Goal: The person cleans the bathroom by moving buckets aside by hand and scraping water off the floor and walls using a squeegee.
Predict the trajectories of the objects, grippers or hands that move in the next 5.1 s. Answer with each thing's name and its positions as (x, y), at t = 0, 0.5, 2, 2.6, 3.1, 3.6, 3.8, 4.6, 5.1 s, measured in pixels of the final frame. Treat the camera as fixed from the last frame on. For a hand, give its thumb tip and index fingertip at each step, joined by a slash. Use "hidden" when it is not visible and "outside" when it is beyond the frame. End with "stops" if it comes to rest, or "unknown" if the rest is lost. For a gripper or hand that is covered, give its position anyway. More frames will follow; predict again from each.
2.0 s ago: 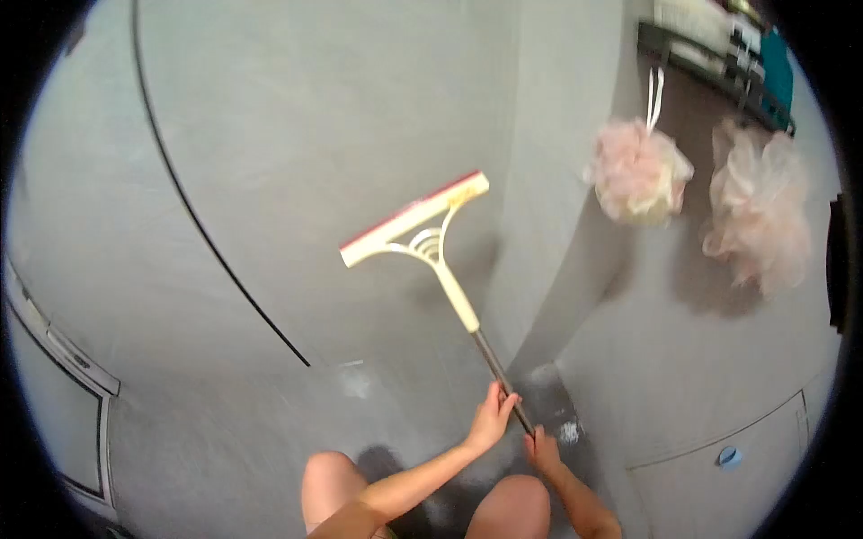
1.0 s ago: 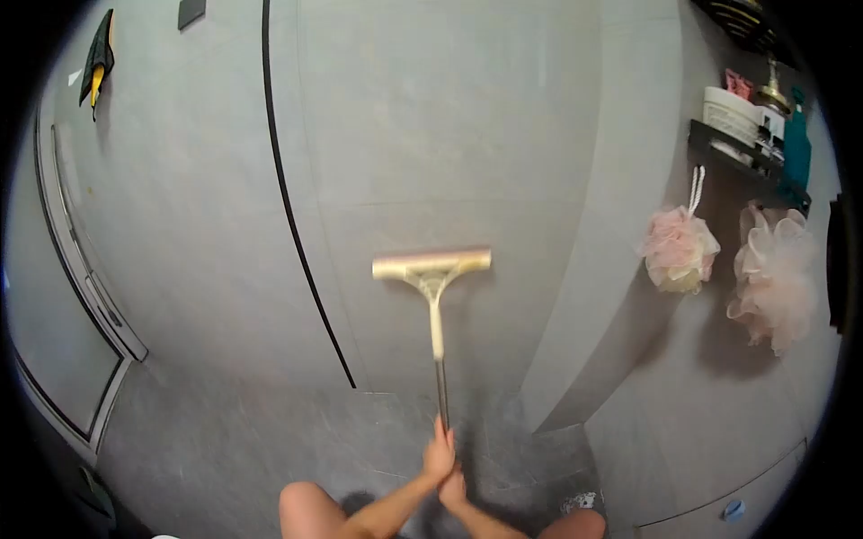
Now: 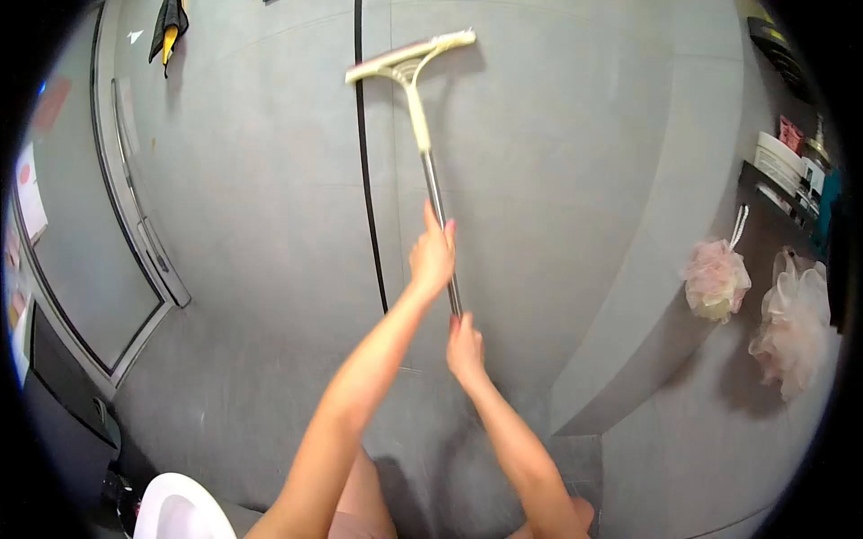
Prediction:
cream long-handled squeegee: (425, 151) (489, 396) (542, 398) (531, 420) (523, 424) (527, 420) (527, 415) (525, 422) (529, 410)
left hand: (449, 221)/(429, 206) (522, 424)/(513, 430) (553, 435)/(545, 422) (537, 449)/(529, 438) (529, 451)/(523, 443) (522, 451)/(533, 437) (524, 445)/(534, 432) (535, 441)/(542, 434) (538, 428)/(545, 422)
right hand: (454, 315)/(460, 319) (543, 476)/(551, 476) (554, 501)/(554, 505) (528, 505)/(522, 516) (519, 512)/(512, 524) (530, 468)/(540, 450) (530, 463)/(539, 449) (540, 464)/(546, 450) (544, 446)/(549, 432)

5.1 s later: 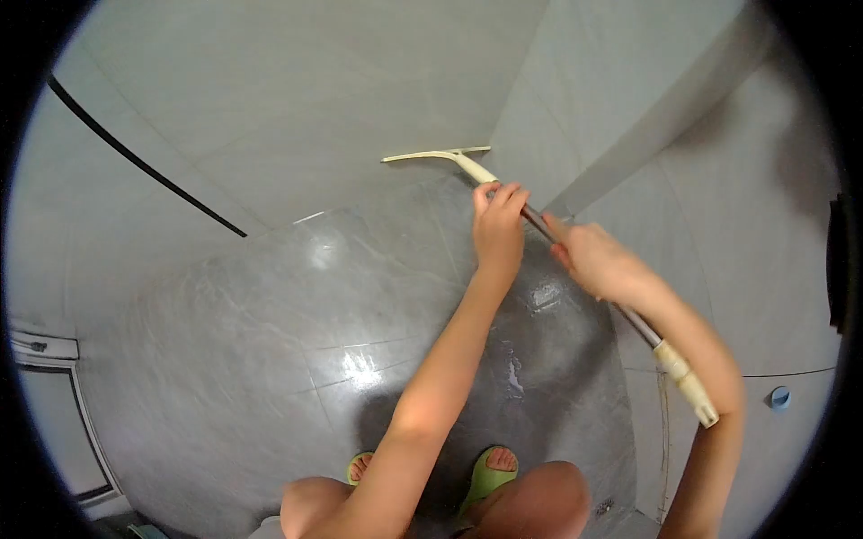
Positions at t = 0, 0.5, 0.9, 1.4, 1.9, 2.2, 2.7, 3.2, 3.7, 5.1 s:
cream long-handled squeegee: (487, 179) (486, 203) (483, 222) (416, 229) (298, 283) (493, 288) (541, 256) (521, 272) (617, 264) (711, 163)
left hand: (518, 207)/(526, 192) (515, 220)/(528, 209) (508, 253)/(507, 239) (469, 246)/(469, 243) (342, 280)/(327, 269) (538, 295)/(522, 283) (582, 281)/(580, 271) (548, 323)/(562, 303) (602, 328)/(618, 308) (653, 258)/(653, 240)
right hand: (562, 242)/(553, 208) (567, 263)/(550, 228) (544, 301)/(532, 262) (514, 287)/(496, 252) (367, 287)/(347, 275) (569, 320)/(553, 299) (625, 321)/(617, 291) (576, 331)/(566, 304) (659, 314)/(654, 292) (703, 213)/(724, 184)

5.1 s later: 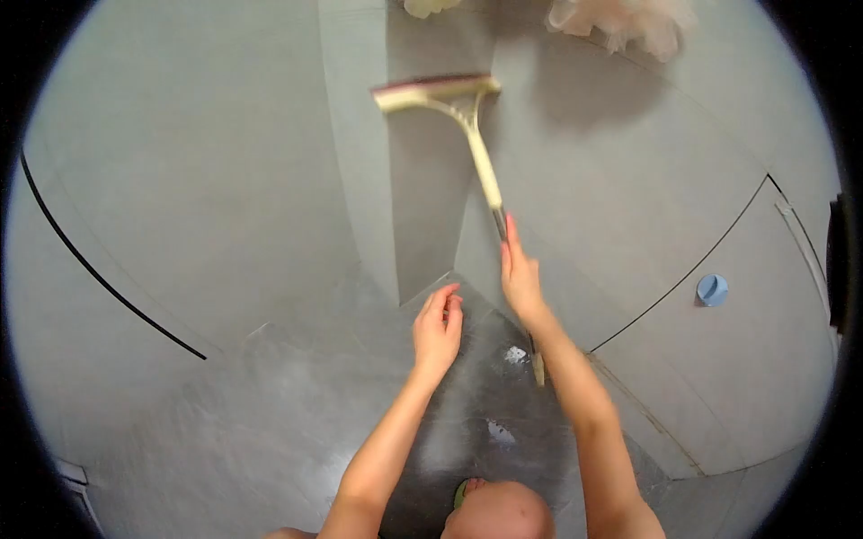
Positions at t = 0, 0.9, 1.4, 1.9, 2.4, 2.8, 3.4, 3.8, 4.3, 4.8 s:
cream long-handled squeegee: (495, 203) (541, 197) (476, 266) (489, 304) (553, 267) (472, 376) (528, 308) (470, 306) (575, 403) (505, 356)
left hand: (455, 298)/(454, 285) (503, 312)/(495, 287) (431, 365)/(423, 346) (417, 376)/(411, 359) (476, 368)/(470, 349) (386, 429)/(380, 417) (467, 407)/(467, 389) (467, 375)/(468, 369) (470, 375)/(471, 371) (464, 370)/(467, 365)
right hand: (504, 243)/(513, 212) (533, 253)/(543, 240) (449, 298)/(454, 301) (450, 331)/(454, 333) (509, 310)/(513, 310) (434, 389)/(435, 398) (529, 351)/(537, 344) (482, 338)/(486, 324) (583, 431)/(589, 416) (528, 379)/(526, 369)

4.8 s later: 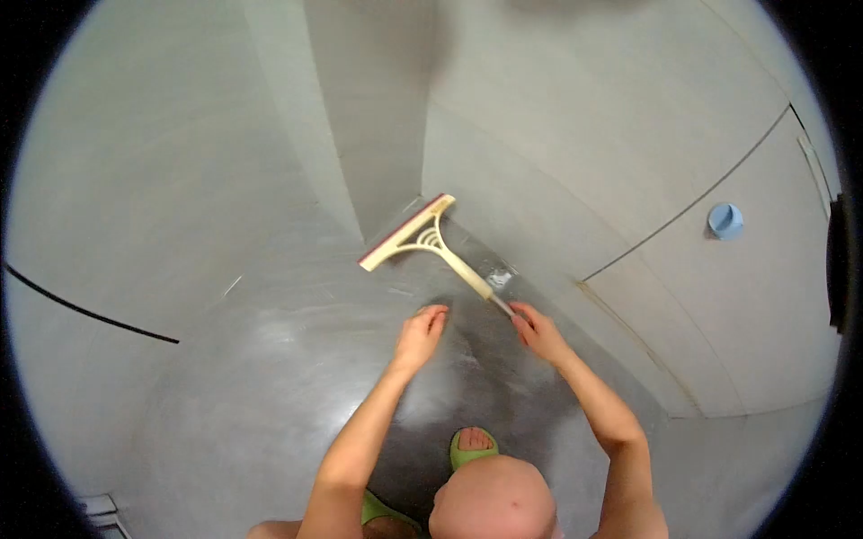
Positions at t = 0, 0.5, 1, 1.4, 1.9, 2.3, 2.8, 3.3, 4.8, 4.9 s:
cream long-handled squeegee: (487, 292) (444, 263) (437, 278) (429, 289) (428, 262) (425, 259) (500, 290) (492, 295) (277, 293) (343, 318)
left hand: (441, 313)/(443, 307) (400, 306)/(402, 301) (390, 304)/(392, 299) (377, 310)/(380, 305) (383, 312)/(385, 307) (393, 311)/(396, 306) (398, 310)/(401, 305) (460, 329)/(461, 320) (354, 309)/(325, 312) (439, 340)/(411, 336)
right hand: (516, 318)/(513, 306) (467, 289)/(461, 265) (463, 302)/(457, 277) (454, 314)/(449, 290) (454, 279)/(443, 261) (449, 272)/(438, 257) (521, 291)/(512, 282) (515, 309)/(510, 293) (379, 336)/(362, 309) (472, 363)/(446, 328)

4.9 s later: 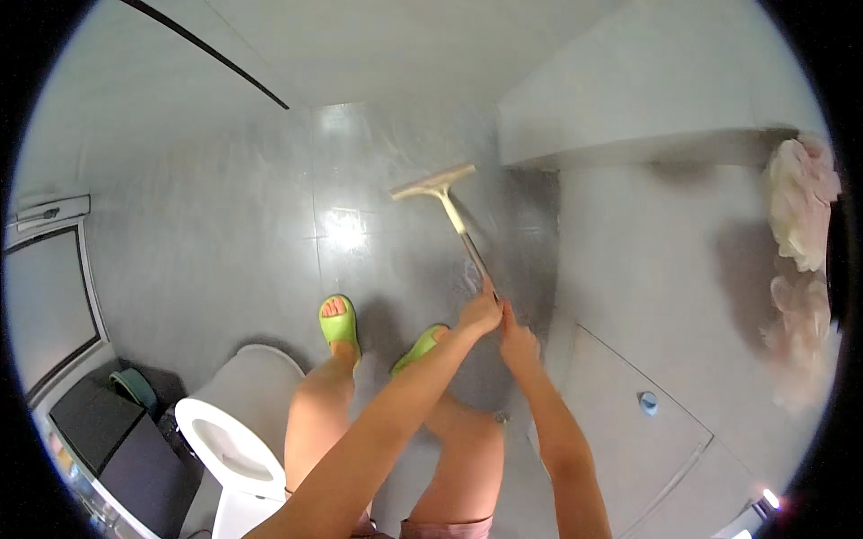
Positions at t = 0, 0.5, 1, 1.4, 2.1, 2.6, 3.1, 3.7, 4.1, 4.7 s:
cream long-handled squeegee: (460, 229) (505, 343) (289, 180) (479, 356) (261, 255) (508, 418) (212, 290) (150, 315) (153, 329) (321, 456)
left hand: (500, 298)/(485, 275) (476, 372)/(474, 363) (328, 282)/(331, 270) (396, 355)/(400, 348) (308, 329)/(317, 324) (420, 408)/(422, 399) (285, 353)/(300, 355) (195, 361)/(207, 350) (192, 372)/(195, 364) (388, 509)/(392, 503)
right hand: (504, 327)/(510, 297) (548, 429)/(551, 412) (356, 280)/(363, 260) (534, 446)/(540, 442) (336, 340)/(346, 340) (548, 487)/(558, 489) (285, 365)/(300, 364) (202, 357)/(209, 341) (198, 348)/(194, 323) (393, 468)/(390, 460)

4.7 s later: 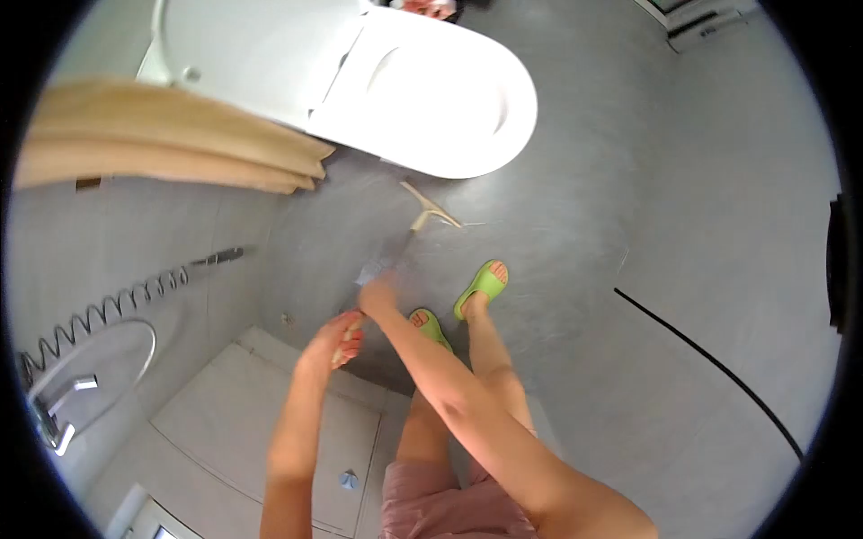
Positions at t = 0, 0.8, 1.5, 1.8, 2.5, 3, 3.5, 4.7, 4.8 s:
cream long-handled squeegee: (414, 230) (553, 265) (499, 277) (329, 346) (479, 328) (322, 374) (413, 337) (283, 285) (250, 285)
left hand: (355, 309)/(361, 315) (498, 279)/(509, 270) (410, 374)/(412, 365) (397, 385)/(399, 375) (379, 396)/(380, 387) (371, 405)/(375, 394) (366, 402)/(366, 392) (330, 329)/(332, 315) (317, 328)/(318, 314)
right hand: (367, 291)/(372, 286) (581, 255)/(582, 248) (497, 258)/(495, 257) (311, 327)/(309, 325) (480, 312)/(477, 308) (298, 359)/(297, 355) (411, 322)/(410, 317) (262, 274)/(259, 271) (238, 266)/(235, 263)

